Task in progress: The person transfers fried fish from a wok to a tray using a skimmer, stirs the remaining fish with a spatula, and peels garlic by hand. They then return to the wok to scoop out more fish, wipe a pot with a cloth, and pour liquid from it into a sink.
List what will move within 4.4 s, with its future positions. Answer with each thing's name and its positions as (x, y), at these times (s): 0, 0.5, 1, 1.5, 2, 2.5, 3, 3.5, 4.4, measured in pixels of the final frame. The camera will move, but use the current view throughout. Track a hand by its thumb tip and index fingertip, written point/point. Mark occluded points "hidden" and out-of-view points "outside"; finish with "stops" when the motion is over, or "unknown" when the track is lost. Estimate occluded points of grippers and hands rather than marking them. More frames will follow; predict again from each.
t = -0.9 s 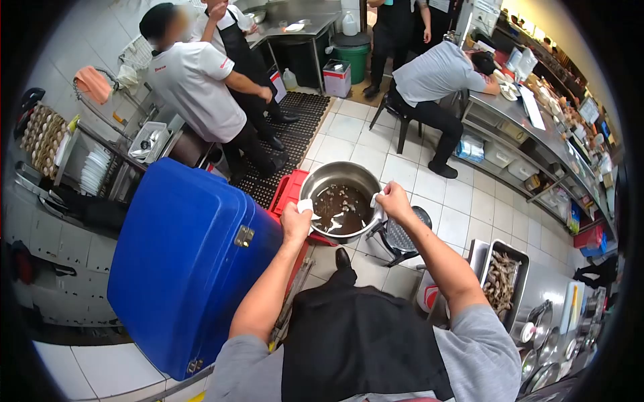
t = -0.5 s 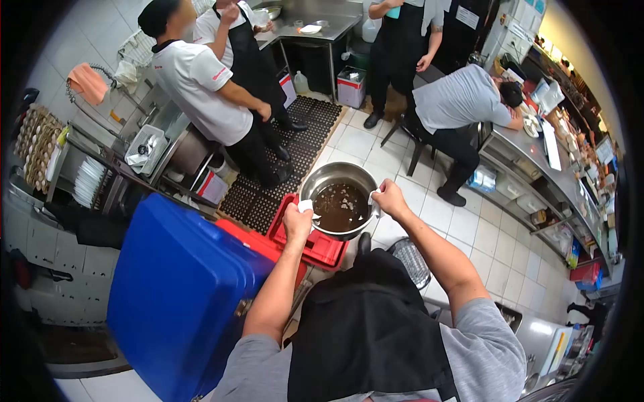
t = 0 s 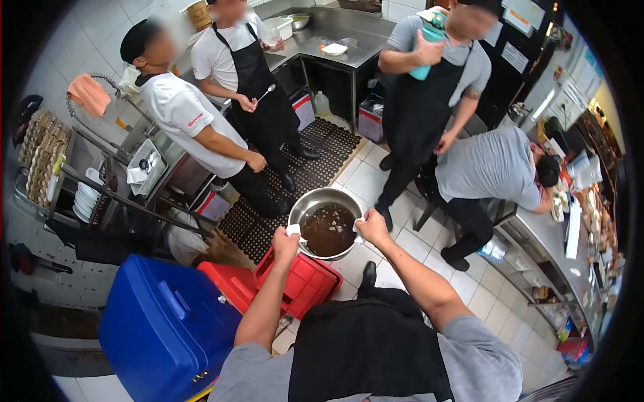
steel pot: (326, 223) (325, 162) (341, 102) (355, 40) (336, 23) (329, 24) stops
small white cloth: (295, 232) (299, 159) (316, 90) (332, 30) (322, 17) (316, 16) (313, 15) hidden hidden
small white cloth: (359, 227) (359, 150) (361, 82) (366, 22) (347, 10) (337, 10) (335, 9) hidden hidden
left hand: (294, 233)/(290, 236) (296, 164)/(290, 167) (318, 96)/(313, 98) (335, 36)/(334, 37) (322, 21)/(319, 22) (317, 18)/(313, 21) (318, 65)/(318, 67) (338, 178)/(336, 185) (425, 301)/(426, 302)
right hand: (360, 221)/(367, 220) (355, 151)/(361, 150) (366, 96)/(372, 97) (373, 31)/(378, 33) (351, 18)/(354, 18) (340, 17)/(344, 17) (342, 53)/(342, 56) (310, 111)/(304, 114) (308, 244)/(307, 245)

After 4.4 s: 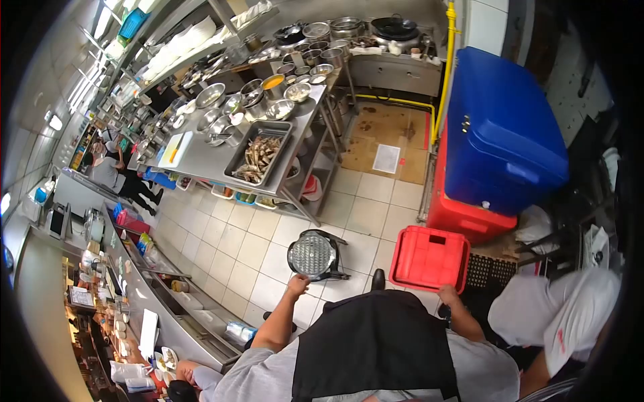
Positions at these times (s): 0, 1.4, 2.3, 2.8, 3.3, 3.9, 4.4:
perforated metal skimmer: hidden (357, 28) (353, 22) (329, 11) (271, 40) (250, 105) (243, 118)
batch of fried fish: hidden (357, 27) (352, 21) (328, 10) (269, 40) (248, 105) (243, 118)
left hand: (309, 280)/(308, 279) (336, 105)/(334, 108) (343, 106)/(340, 111) (294, 139)/(294, 147) (283, 150)/(281, 153) (290, 152)/(287, 157) (287, 152)/(286, 157)
right hand: (437, 296)/(438, 295) (374, 52)/(374, 55) (362, 42)/(365, 41) (355, 29)/(352, 30) (314, 49)/(308, 54) (298, 106)/(292, 112) (293, 118)/(284, 120)

